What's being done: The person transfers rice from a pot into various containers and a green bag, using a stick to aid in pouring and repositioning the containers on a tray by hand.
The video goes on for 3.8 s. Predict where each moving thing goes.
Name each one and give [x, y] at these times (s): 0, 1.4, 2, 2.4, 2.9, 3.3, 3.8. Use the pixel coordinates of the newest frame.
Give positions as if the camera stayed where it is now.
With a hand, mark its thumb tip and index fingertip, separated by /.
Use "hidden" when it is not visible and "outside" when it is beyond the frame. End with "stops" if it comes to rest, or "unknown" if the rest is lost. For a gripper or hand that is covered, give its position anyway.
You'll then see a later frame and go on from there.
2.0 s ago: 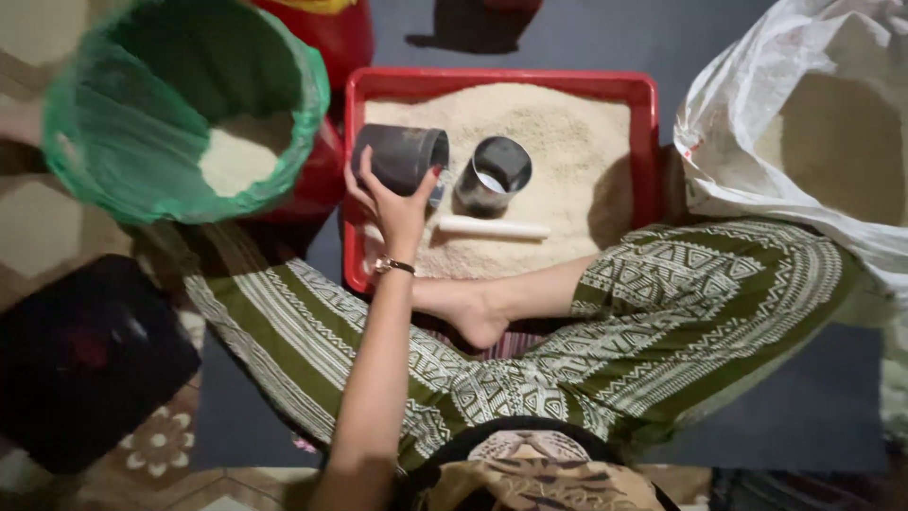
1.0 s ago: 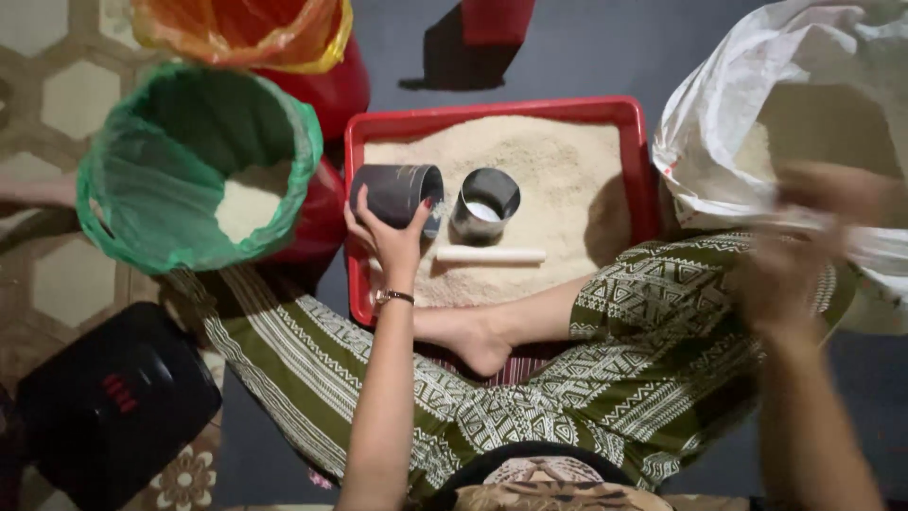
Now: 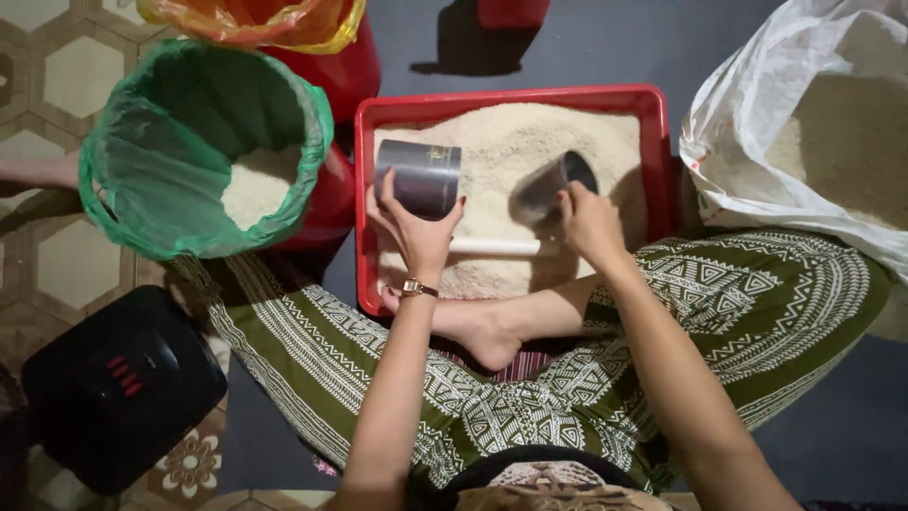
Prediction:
dark grey metal measuring can: [418, 177] [434, 153] [457, 157] [460, 163] [460, 162] [396, 165] [405, 185]
shiny steel measuring cup: [553, 190] [503, 197] [514, 190] [503, 195] stops
white cylindrical stick: [499, 247] [499, 247] [499, 247] [499, 247] [497, 248] [526, 233] [521, 170]
left hand: [462, 202]/[389, 168] [482, 203]/[397, 176] [499, 210]/[428, 186] [495, 219]/[440, 195] [493, 224]/[448, 207] [450, 198]/[367, 182] [435, 188]/[383, 176]
right hand: [558, 194]/[562, 200] [512, 224]/[528, 181] [507, 226]/[528, 195] [513, 251]/[516, 223] [509, 257]/[506, 235] [540, 244]/[539, 227] [537, 198]/[537, 173]

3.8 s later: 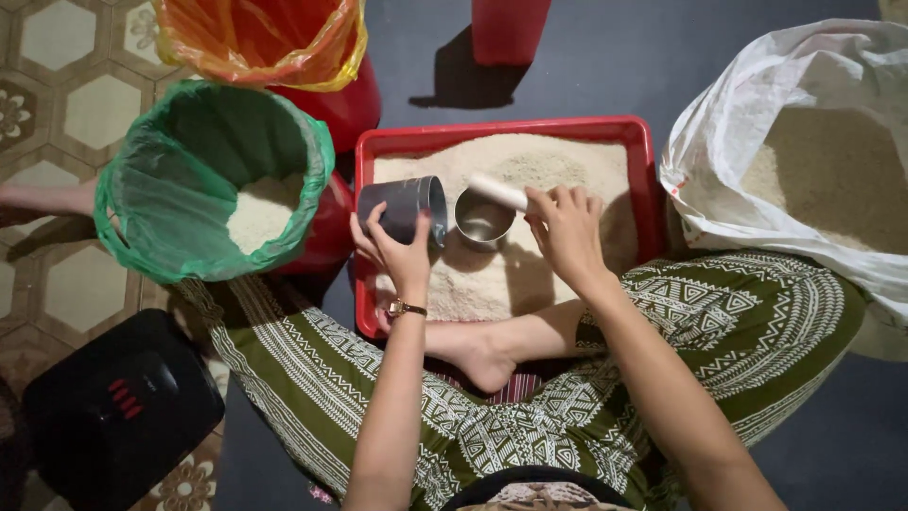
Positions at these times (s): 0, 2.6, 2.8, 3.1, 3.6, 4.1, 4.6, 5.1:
dark grey metal measuring can: [403, 210] [396, 185] [396, 185] [396, 185] [396, 185] [403, 197] [408, 206] [420, 204]
shiny steel measuring cup: [484, 219] [207, 146] [207, 147] [209, 147] [203, 153] [387, 152] [523, 175] [535, 210]
white cylindrical stick: [511, 196] [529, 236] stops
left hand: [431, 213]/[381, 202] [153, 201]/[186, 170] [152, 202]/[186, 170] [154, 198]/[191, 166] [150, 205]/[179, 175] [398, 208]/[328, 157] [473, 213]/[420, 158] [461, 221]/[393, 170]
right hand: [530, 222]/[529, 199] [540, 13]/outside [550, 14]/outside unknown

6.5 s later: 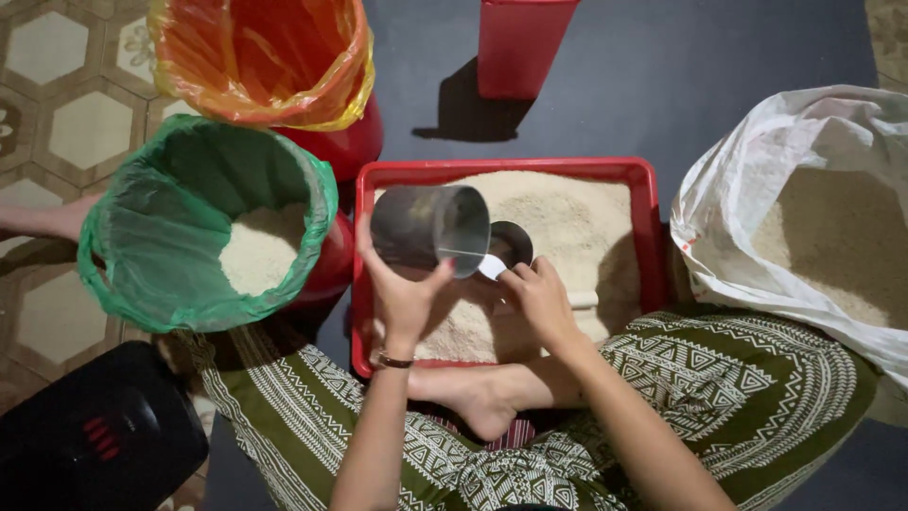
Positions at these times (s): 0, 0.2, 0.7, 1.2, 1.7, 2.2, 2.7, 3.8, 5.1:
dark grey metal measuring can: [430, 230] [456, 222] [482, 221] [420, 248] [423, 248] [427, 247] [420, 249] stops
white cylindrical stick: [579, 299] [579, 299] [579, 299] [579, 299] [579, 299] [579, 299] [579, 299] [579, 299] [526, 280]
left hand: [458, 262]/[363, 212] [491, 274]/[427, 214] [503, 276]/[503, 255] [425, 264]/[360, 247] [440, 261]/[384, 238] [453, 268]/[410, 237] [473, 276]/[446, 252] [534, 290]/[528, 280] [487, 290]/[490, 273]
right hand: [503, 289]/[503, 284] [509, 270]/[514, 248] [623, 7]/outside [539, 59]/outside [512, 60]/outside [519, 47]/outside [501, 64]/outside [556, 303]/[553, 292] [566, 292]/[559, 269]

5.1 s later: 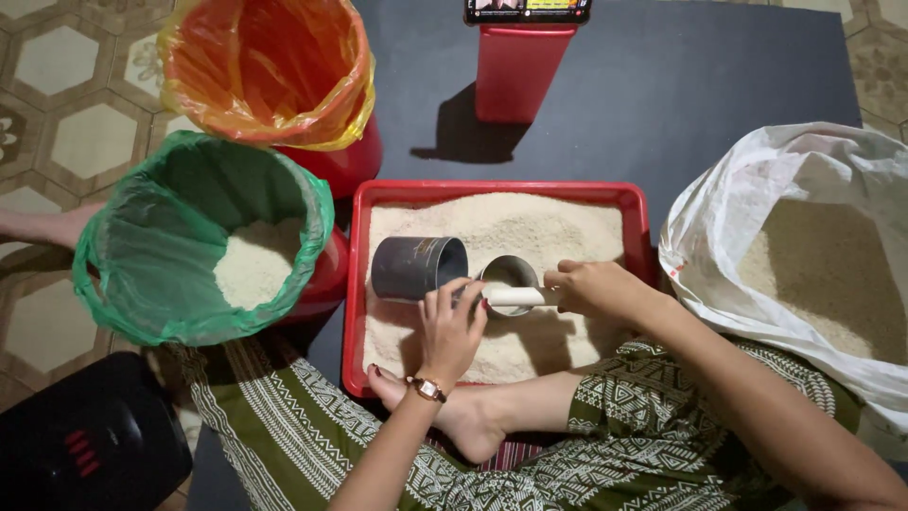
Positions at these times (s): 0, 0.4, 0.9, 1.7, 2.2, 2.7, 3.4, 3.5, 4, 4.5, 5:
shiny steel measuring cup: [508, 281] [510, 290] [454, 284] [187, 264] [188, 264] [185, 265] [186, 265] [186, 266] [186, 264] [272, 268] [519, 303]
white cylindrical stick: [521, 297] [556, 319] [583, 301] stops
left hand: [482, 305]/[486, 289] [502, 319]/[500, 309] [478, 321]/[434, 296] [120, 285]/[140, 242] [118, 287]/[152, 237] [117, 291]/[151, 236] [128, 283]/[172, 232] [131, 279]/[173, 230] [126, 288]/[171, 237] [226, 293]/[232, 230] [534, 340]/[497, 251]
right hand: [560, 310]/[553, 287] [597, 310]/[586, 298] [529, 127]/[552, 60] [509, 79]/[553, 13] [486, 89]/[514, 16] [484, 97]/[499, 20] [517, 99]/[541, 21] [519, 98]/[544, 20] [520, 95]/[543, 17] [528, 160]/[539, 69] [543, 319]/[541, 324]

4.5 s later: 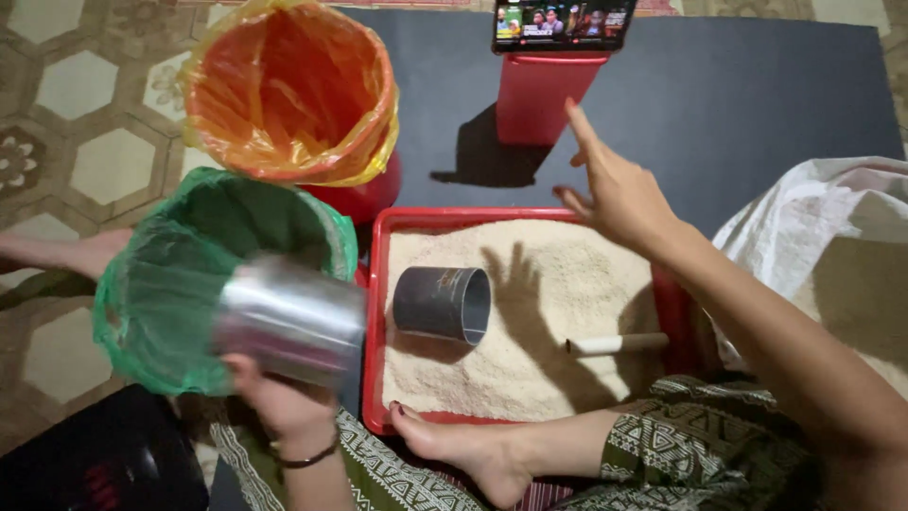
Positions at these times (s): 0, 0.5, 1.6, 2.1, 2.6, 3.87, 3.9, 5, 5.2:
dark grey metal measuring can: [441, 304] [441, 304] [447, 304] [470, 303] [435, 293] [452, 285] [452, 283] [458, 272] [456, 272]
shiny steel measuring cup: [291, 322] [556, 353] [596, 265] [550, 313] [566, 292] [513, 309] stops
left hand: [245, 358]/[249, 279] [563, 388]/[522, 289] [480, 316]/[416, 276] [506, 330]/[449, 278] [471, 320]/[418, 276] [479, 332]/[399, 274] [480, 332]/[403, 276] [485, 336]/[437, 301] [484, 335]/[432, 303]
right hand: [555, 197]/[569, 105] [573, 367]/[570, 370] [593, 278]/[590, 270] [571, 299]/[560, 294] [571, 291]/[568, 293] [532, 304]/[536, 300] [537, 294]/[538, 292] [559, 102]/[607, 34] [554, 105]/[600, 38]

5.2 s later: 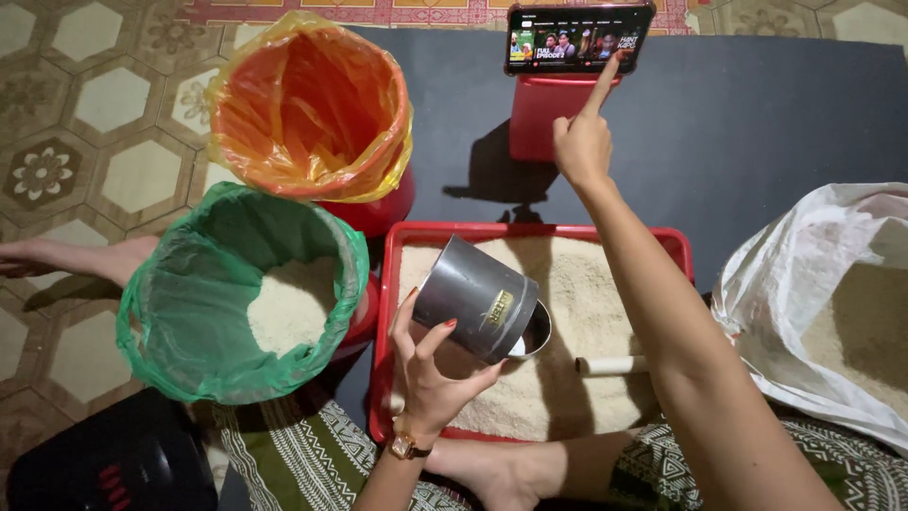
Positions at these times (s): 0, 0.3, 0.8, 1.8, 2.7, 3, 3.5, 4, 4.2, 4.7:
dark grey metal measuring can: [475, 298] [473, 301] [477, 302] [465, 298] [440, 301] [440, 300] [439, 295] [431, 302] stops
shiny steel measuring cup: [532, 332] [532, 332] [532, 332] [532, 332] [532, 332] [532, 332] [532, 332] [523, 327] [523, 328] [516, 312]
white cylindrical stick: [617, 365] [617, 365] [617, 365] [617, 365] [631, 353] [636, 349] [538, 285] [546, 362] [551, 351] [551, 351]
left hand: [499, 356]/[449, 324] [498, 357]/[445, 325] [505, 363]/[449, 338] [497, 359]/[443, 344] [475, 322]/[428, 292] [474, 317]/[442, 294] [470, 311]/[455, 298] [522, 320]/[505, 294] [545, 339]/[520, 293] [540, 337]/[503, 285]
right hand: [573, 125]/[621, 61] [559, 126]/[604, 61] [540, 132]/[569, 61] [589, 365]/[568, 325] [595, 340]/[579, 321] [654, 298]/[656, 290] [585, 292]/[579, 284] [584, 330]/[574, 319] [565, 276]/[570, 243] [563, 118]/[614, 56]

